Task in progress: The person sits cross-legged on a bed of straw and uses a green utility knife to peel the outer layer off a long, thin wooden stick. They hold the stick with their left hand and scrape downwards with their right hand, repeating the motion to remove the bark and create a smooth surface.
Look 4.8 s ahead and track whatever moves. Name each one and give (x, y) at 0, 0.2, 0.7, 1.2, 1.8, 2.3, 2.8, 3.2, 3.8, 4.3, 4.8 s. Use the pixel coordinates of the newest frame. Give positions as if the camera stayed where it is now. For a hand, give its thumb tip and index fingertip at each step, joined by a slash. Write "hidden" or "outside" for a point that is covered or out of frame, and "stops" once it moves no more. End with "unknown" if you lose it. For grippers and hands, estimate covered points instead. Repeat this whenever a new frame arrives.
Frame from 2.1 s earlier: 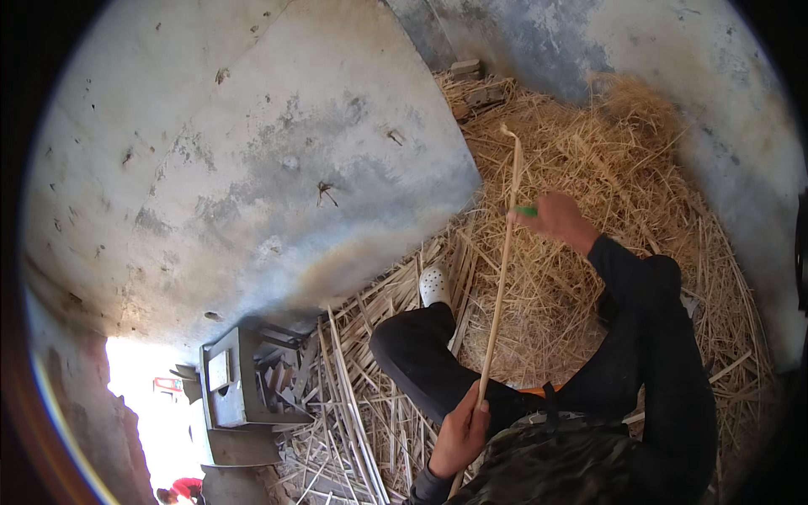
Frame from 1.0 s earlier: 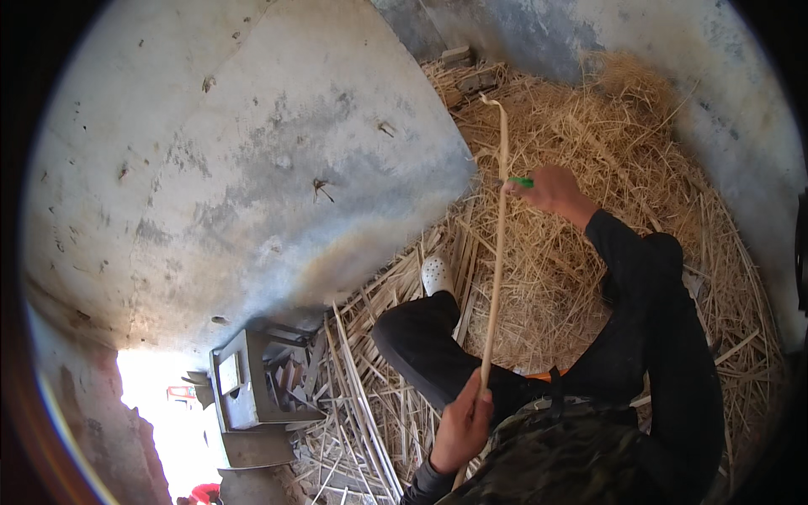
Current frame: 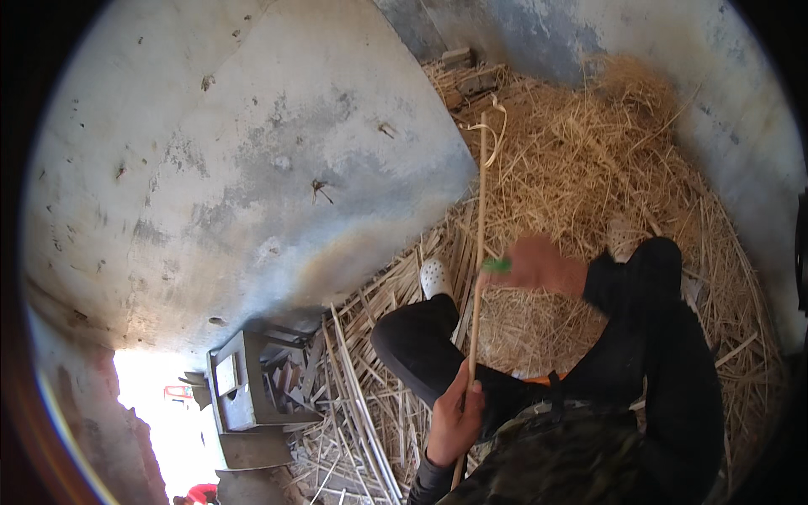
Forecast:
long thin wooden stick: (477, 297) (474, 299) (477, 294) (494, 301) (484, 276) (490, 286) (475, 291) (487, 296) (499, 293) (473, 286) (482, 297)
green utility knife: (497, 265) (496, 258) (495, 285) (523, 196) (565, 139) (513, 228) (495, 269) (510, 239) (538, 167) (493, 271) (503, 232)
left hand: (478, 383)/(467, 362) (474, 382)/(463, 359) (474, 381)/(463, 357) (488, 393)/(479, 365) (475, 377)/(479, 351) (478, 372)/(487, 345) (475, 375)/(478, 347) (480, 377)/(483, 352) (487, 374)/(493, 351) (468, 362)/(479, 336) (473, 373)/(484, 347)
right hand: (487, 285)/(529, 275) (481, 285)/(524, 275) (483, 288)/(526, 279) (504, 205)/(543, 215) (556, 144)/(584, 165) (500, 254)/(538, 247) (484, 284)/(522, 268) (497, 263)/(534, 246) (519, 176)/(557, 186) (485, 288)/(525, 269) (493, 255)/(530, 240)

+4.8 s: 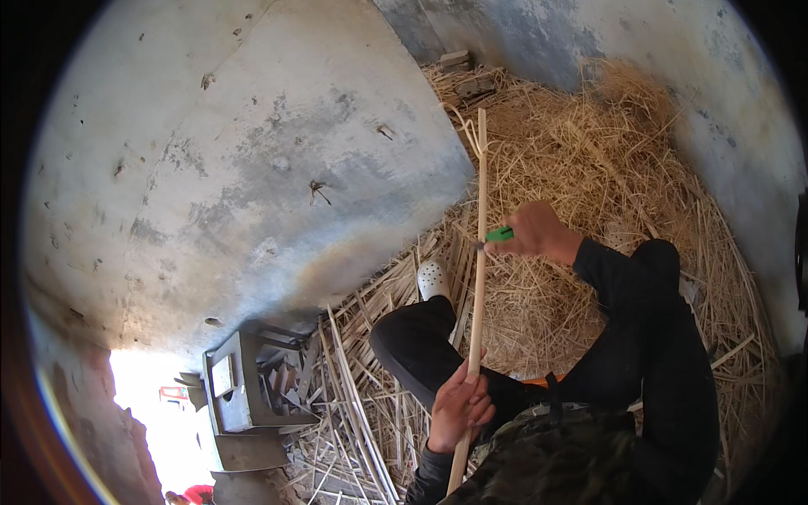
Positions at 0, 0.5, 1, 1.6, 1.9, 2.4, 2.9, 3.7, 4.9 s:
long thin wooden stick: (478, 300) (489, 296) (476, 289) (469, 301) (470, 295) (494, 301) (493, 289) (477, 296) (473, 281)
green utility knife: (499, 236) (529, 183) (495, 296) (489, 290) (498, 234) (521, 199) (529, 163) (498, 238) (494, 282)
left hand: (471, 376)/(481, 350) (475, 390)/(489, 363) (468, 376)/(481, 351) (465, 379)/(476, 356) (470, 374)/(480, 354) (483, 392)/(495, 371) (484, 389)/(493, 369) (473, 379)/(473, 355) (470, 367)/(484, 345)
right hand: (489, 258)/(526, 243) (507, 194)/(546, 206) (488, 310)/(522, 285) (481, 298)/(519, 279) (485, 252)/(524, 242) (506, 202)/(543, 208) (516, 166)/(551, 182) (485, 266)/(522, 249) (491, 285)/(521, 261)

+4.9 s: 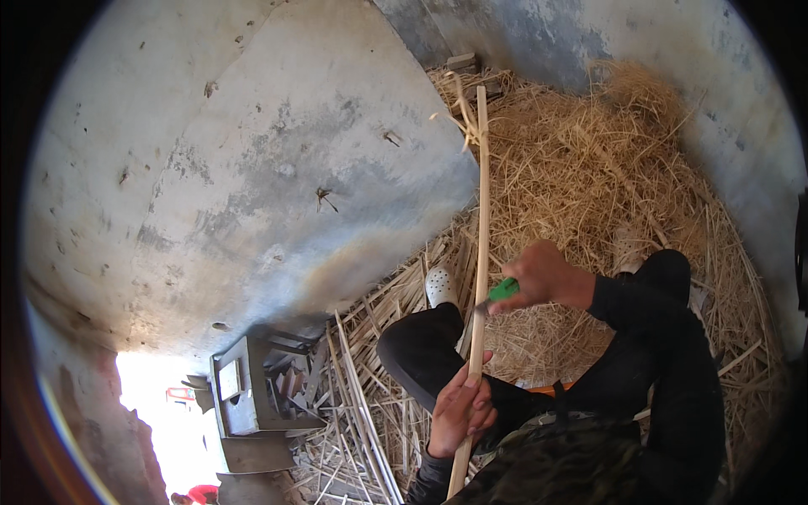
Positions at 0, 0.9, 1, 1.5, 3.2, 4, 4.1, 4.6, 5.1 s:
long thin wooden stick: (481, 293) (517, 310) (503, 306) (291, 203) (522, 243) (499, 288) (504, 291) (516, 284) (498, 289)
green utility knife: (502, 292) (550, 170) (550, 173) (551, 189) (551, 164) (522, 259) (527, 230) (540, 195) (532, 226)
left hand: (477, 379)/(491, 357) (498, 394)/(512, 375) (487, 382)/(498, 364) (338, 206)/(335, 187) (503, 361)/(509, 346) (493, 382)/(493, 362) (497, 385)/(494, 366) (501, 388)/(497, 370) (487, 388)/(497, 371)
right hand: (499, 295)/(530, 270) (535, 174)/(570, 186) (530, 172)/(564, 189) (526, 186)/(552, 207) (535, 172)/(547, 193) (516, 271)/(553, 260) (518, 245)/(555, 239) (533, 209)/(565, 196) (513, 230)/(550, 246)

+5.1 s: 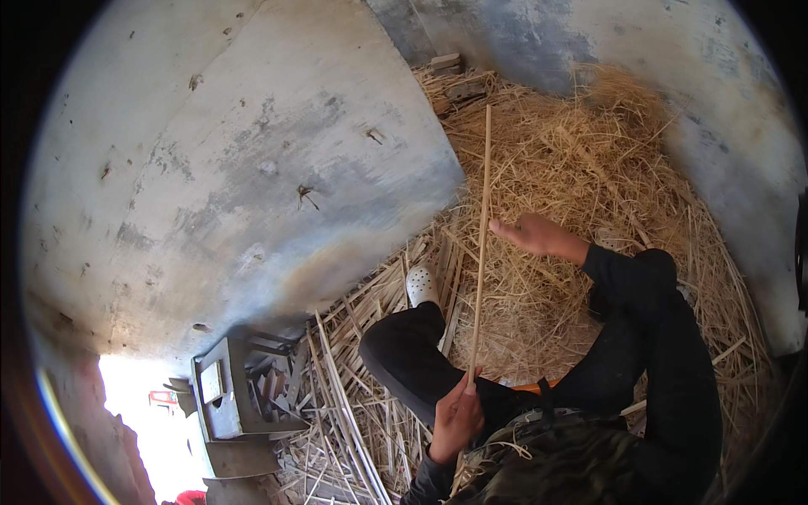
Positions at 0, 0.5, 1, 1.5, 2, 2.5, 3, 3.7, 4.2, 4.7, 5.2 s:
long thin wooden stick: (480, 288) (515, 300) (477, 290) (491, 299) (486, 302) (471, 298) (496, 302) (467, 294) (471, 298) (494, 300) (467, 288)
green utility knife: (514, 226) (504, 262) (492, 303) (511, 219) (512, 220) (494, 261) (519, 196) (488, 324) (491, 269) (525, 194) (489, 315)
left hand: (472, 387)/(481, 370) (488, 409)/(496, 395) (466, 371)/(480, 354) (481, 391)/(491, 372) (471, 385)/(490, 370) (464, 377)/(478, 358) (480, 390)/(498, 371) (459, 371)/(475, 353) (466, 373)/(478, 354) (479, 387)/(494, 368) (456, 370)/(477, 355)
right hand: (495, 229)/(531, 245) (562, 120)/(581, 154) (490, 321)/(530, 294) (502, 235)/(540, 228) (504, 206)/(532, 239) (485, 288)/(525, 276) (504, 204)/(541, 211) (480, 343)/(516, 314) (479, 294)/(521, 281) (509, 198)/(545, 210) (483, 326)/(521, 302)

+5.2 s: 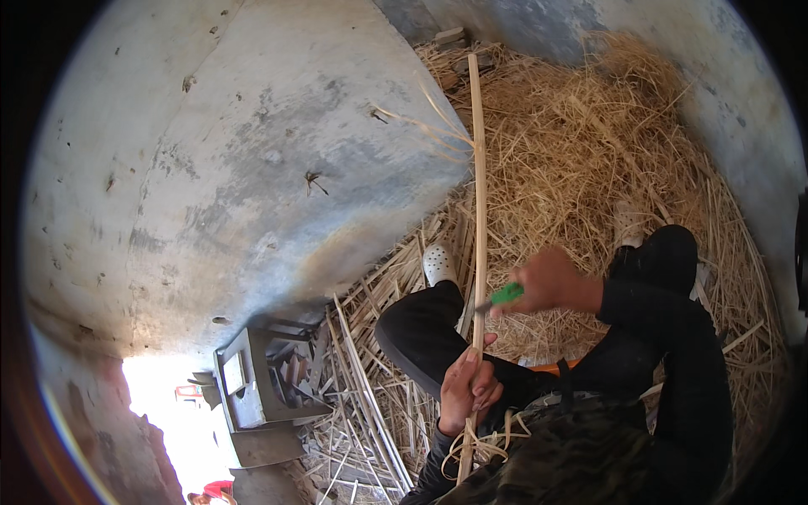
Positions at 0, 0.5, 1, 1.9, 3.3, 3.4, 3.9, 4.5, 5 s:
long thin wooden stick: (481, 268) (487, 277) (490, 276) (486, 261) (496, 286) (500, 286) (490, 276) (484, 273) (497, 270)
green utility knife: (505, 295) (510, 256) (511, 210) (510, 238) (526, 188) (530, 182) (517, 244) (505, 246) (524, 197)
left hand: (472, 354)/(494, 337) (476, 358)/(496, 339) (485, 368)/(506, 349) (480, 359)/(489, 337) (492, 373)/(480, 351) (497, 376)/(486, 354) (481, 353)/(499, 334) (481, 359)/(488, 337) (488, 368)/(498, 346)
right hand: (499, 307)/(538, 281) (497, 282)/(538, 262) (505, 221)/(545, 212) (495, 266)/(539, 255) (509, 204)/(548, 210) (515, 188)/(554, 198) (498, 248)/(542, 255) (492, 275)/(537, 264) (503, 220)/(547, 224)

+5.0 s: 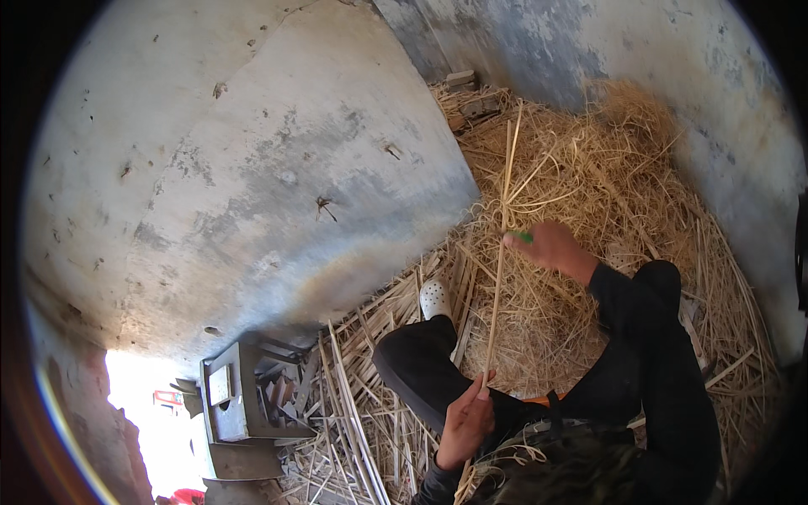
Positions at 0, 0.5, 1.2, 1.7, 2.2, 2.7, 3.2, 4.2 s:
long thin wooden stick: (496, 300) (502, 305) (473, 292) (488, 297) (502, 294) (506, 290) (508, 290) (467, 297)
green utility knife: (524, 236) (529, 209) (498, 304) (507, 295) (520, 207) (535, 203) (541, 205) hidden
left hand: (484, 391)/(493, 371) (488, 393)/(497, 374) (463, 365)/(484, 372) (475, 378)/(492, 388) (489, 379)/(504, 390) (493, 375)/(506, 387) (494, 384)/(505, 395) (464, 396)/(470, 407)
right hand: (503, 256)/(543, 262) (514, 214)/(550, 225) (491, 328)/(521, 302) (499, 308)/(530, 287) (512, 214)/(544, 203) (525, 182)/(556, 214) (522, 203)/(553, 220) (612, 183)/(633, 200)

